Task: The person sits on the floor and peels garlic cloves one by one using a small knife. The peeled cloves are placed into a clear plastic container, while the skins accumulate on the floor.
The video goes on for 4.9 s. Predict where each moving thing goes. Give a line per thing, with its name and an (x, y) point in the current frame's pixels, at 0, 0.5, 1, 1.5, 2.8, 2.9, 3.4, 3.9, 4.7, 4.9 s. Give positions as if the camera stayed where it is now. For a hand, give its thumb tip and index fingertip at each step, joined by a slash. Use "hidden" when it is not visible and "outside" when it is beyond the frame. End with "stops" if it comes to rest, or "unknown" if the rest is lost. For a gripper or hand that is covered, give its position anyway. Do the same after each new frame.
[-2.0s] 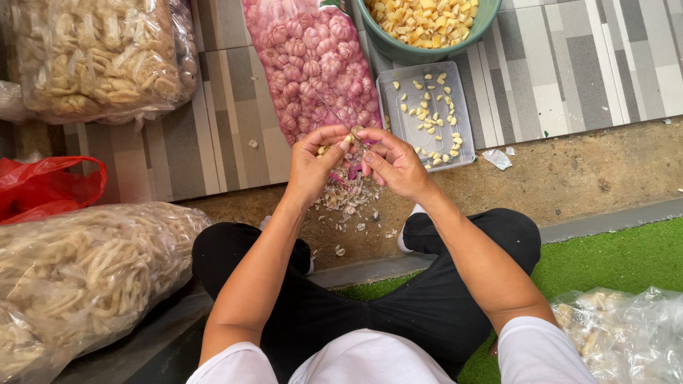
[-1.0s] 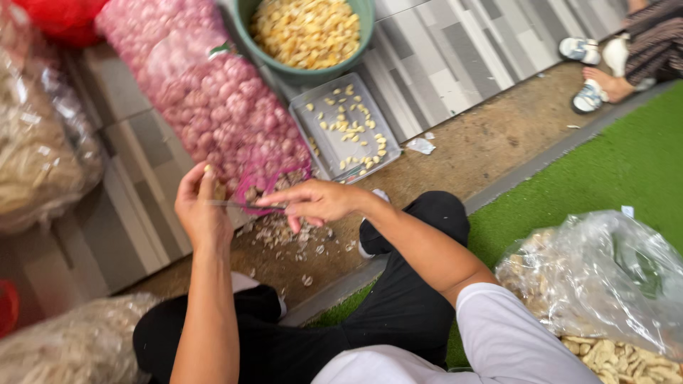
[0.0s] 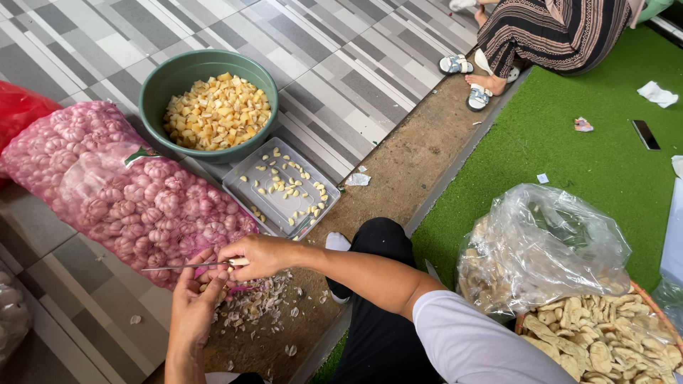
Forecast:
small knife with pale handle: (203, 265) (246, 174) (211, 225) (202, 233) (198, 250) (198, 249) (197, 252) (197, 249) (183, 242) (175, 244)
small garlic clove: (221, 269) (268, 189) hidden hidden hidden hidden hidden hidden hidden hidden
bunch of unpeeled garlic cloves: (204, 286) (211, 283) (210, 277) (194, 279) (189, 285) (189, 284) (198, 278) (196, 274) (189, 270) (184, 274)
left hand: (221, 274)/(209, 251) (206, 274)/(205, 267) (204, 271)/(210, 258) (198, 268)/(201, 260) (178, 275)/(186, 268) (178, 274)/(186, 268) (189, 266)/(191, 256) (185, 259)/(192, 256) (169, 259)/(181, 243) (168, 259)/(179, 244)
right hand: (228, 281)/(224, 275) (259, 190)/(265, 177) (229, 237)/(236, 232) (221, 247)/(227, 236) (222, 258)/(226, 250) (221, 259)/(226, 250) (220, 259)/(225, 252) (221, 258)/(228, 253) (201, 254)/(193, 239) (204, 252)/(189, 245)

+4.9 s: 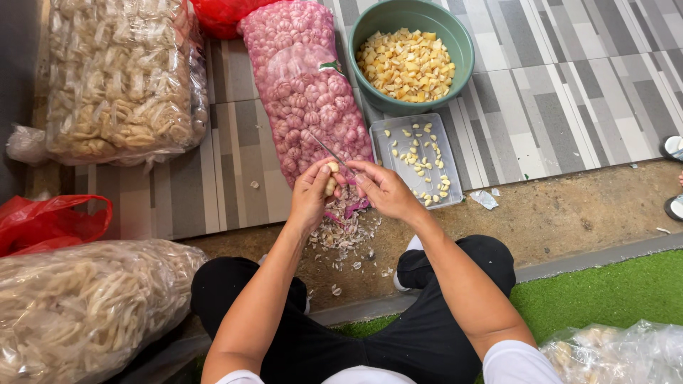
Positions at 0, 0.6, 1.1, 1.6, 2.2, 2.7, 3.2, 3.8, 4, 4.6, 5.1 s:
small knife with pale handle: (339, 159) (332, 166) (332, 168) (336, 162) (333, 175) (331, 173) (331, 175) (332, 173) (334, 171) (336, 168) (337, 175)
bunch of unpeeled garlic cloves: (330, 187) (319, 182) (317, 182) (318, 185) (322, 188) (321, 189) stops
pale garlic clove: (333, 166) (332, 170) (331, 170) (333, 170) (340, 177) (337, 178) (336, 180) (333, 178) stops
left hand: (328, 167)/(338, 161) (332, 173)/(335, 167) (330, 173)/(334, 160) (338, 179)/(337, 159) (343, 184)/(345, 168) (341, 181)/(342, 166) stops
right hand: (357, 179)/(347, 166) (350, 185)/(339, 161) (347, 188)/(338, 163) (354, 179)/(345, 160) (356, 192)/(346, 169) (354, 190)/(341, 174) (353, 193)/(340, 175) (349, 191)/(338, 172) (350, 187)/(339, 169) (352, 188)/(341, 170) (354, 192)/(341, 172)

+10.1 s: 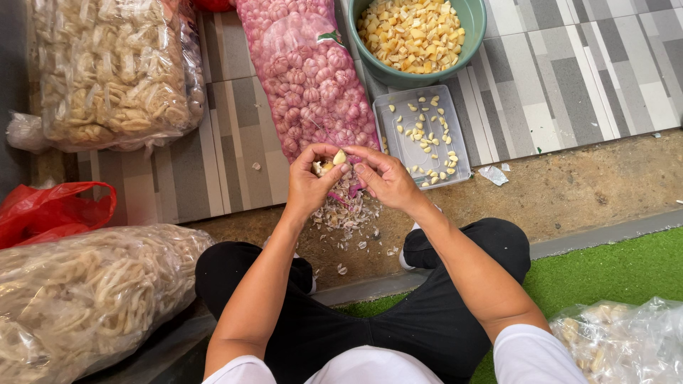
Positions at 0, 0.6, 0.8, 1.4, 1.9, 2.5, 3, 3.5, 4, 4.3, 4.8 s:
small knife with pale handle: (346, 153) (340, 144) (341, 141) (340, 165) (356, 149) (351, 155) (344, 157) (348, 163) (343, 153) (345, 152) (349, 157)
bunch of unpeeled garlic cloves: (321, 167) (319, 167) (329, 169) (322, 167) (347, 191) (337, 161) (333, 161) (332, 163) (330, 163) (324, 161) (337, 175)
pale garlic clove: (339, 157) (334, 152) (328, 149) (320, 142) (357, 166) hidden hidden hidden hidden hidden hidden
left hand: (346, 166)/(338, 152) (340, 161)/(337, 145) (325, 154)/(337, 145) (317, 142)/(328, 147) (353, 163)/(363, 180) (346, 164)/(341, 141) (344, 162)/(337, 141) (344, 166)/(344, 146) (343, 158)/(342, 149) (337, 153)/(335, 152) (336, 153)/(345, 156)
right hand: (357, 169)/(346, 150) (357, 167)/(346, 148) (359, 164)/(348, 146) (363, 179)/(356, 176) (358, 176)/(360, 170) (368, 165)/(355, 151) (361, 173)/(347, 148) (366, 172)/(351, 151) (362, 167)/(345, 148) stops

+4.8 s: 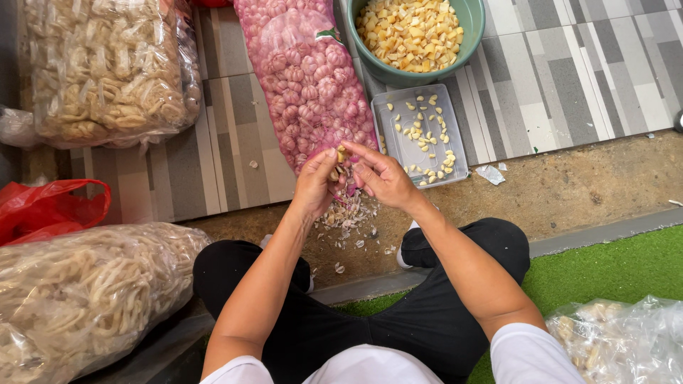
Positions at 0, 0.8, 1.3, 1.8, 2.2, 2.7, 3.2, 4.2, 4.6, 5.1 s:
small knife with pale handle: (346, 156) (334, 149) (341, 147) (335, 147) (365, 141) (344, 156) (343, 157) (345, 152) (343, 156) (352, 139)
bunch of unpeeled garlic cloves: (334, 174) (328, 174) (323, 165) (322, 165) (322, 166) (320, 163) (322, 166) (321, 166) (320, 164) (314, 162)
plump garlic clove: (340, 156) (338, 152) (340, 155) (338, 155) (337, 157) (335, 153) (336, 155) (337, 153) (335, 155) (327, 149)
left hand: (333, 152)/(342, 155) (334, 153)/(334, 146) (341, 160)/(339, 148) (342, 162)/(343, 148) (342, 166)/(343, 146) (340, 163)/(336, 147) (343, 162)/(338, 146) (344, 163)/(337, 141) (344, 160)/(336, 147) (328, 150)/(330, 138)
right hand: (355, 169)/(344, 145) (352, 171)/(347, 145) (354, 166)/(347, 145) (356, 168)/(346, 150) (376, 153)/(366, 135) (356, 175)/(344, 153) (358, 171)/(346, 156) (357, 171)/(346, 148) (356, 172)/(344, 150) (368, 161)/(357, 142)

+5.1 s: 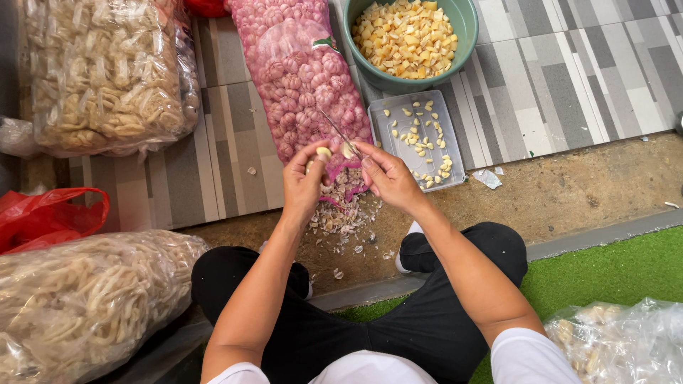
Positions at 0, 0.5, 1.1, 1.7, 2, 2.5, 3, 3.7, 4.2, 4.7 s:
small knife with pale handle: (348, 143) (344, 163) (341, 161) (337, 158) (354, 159) (346, 153) (361, 142) (334, 143) (333, 149) (335, 154)
bunch of unpeeled garlic cloves: (311, 166) (300, 161) (334, 179) (343, 159) (345, 163) (344, 171) (336, 176) (327, 167) hidden hidden
plump garlic clove: (323, 153) (311, 145) (399, 141) hidden hidden hidden hidden hidden hidden hidden
garlic clove with papery skin: hidden hidden hidden hidden hidden hidden (347, 177) (341, 152) stops
left hand: (325, 154)/(326, 142) (314, 147)/(312, 142) (331, 162)/(341, 159) (333, 161)/(336, 147) (344, 165)/(350, 153) (335, 163)/(344, 170) (321, 157)/(339, 166) (332, 157)/(334, 146) (339, 160)/(341, 148) (341, 163)/(343, 153)
right hand: (364, 165)/(353, 145) (360, 174)/(347, 164) (389, 150)/(393, 133) (359, 175)/(351, 147) (355, 176)/(353, 153) (347, 173)/(350, 167) (351, 171)/(348, 169) (357, 172)/(348, 149) stops

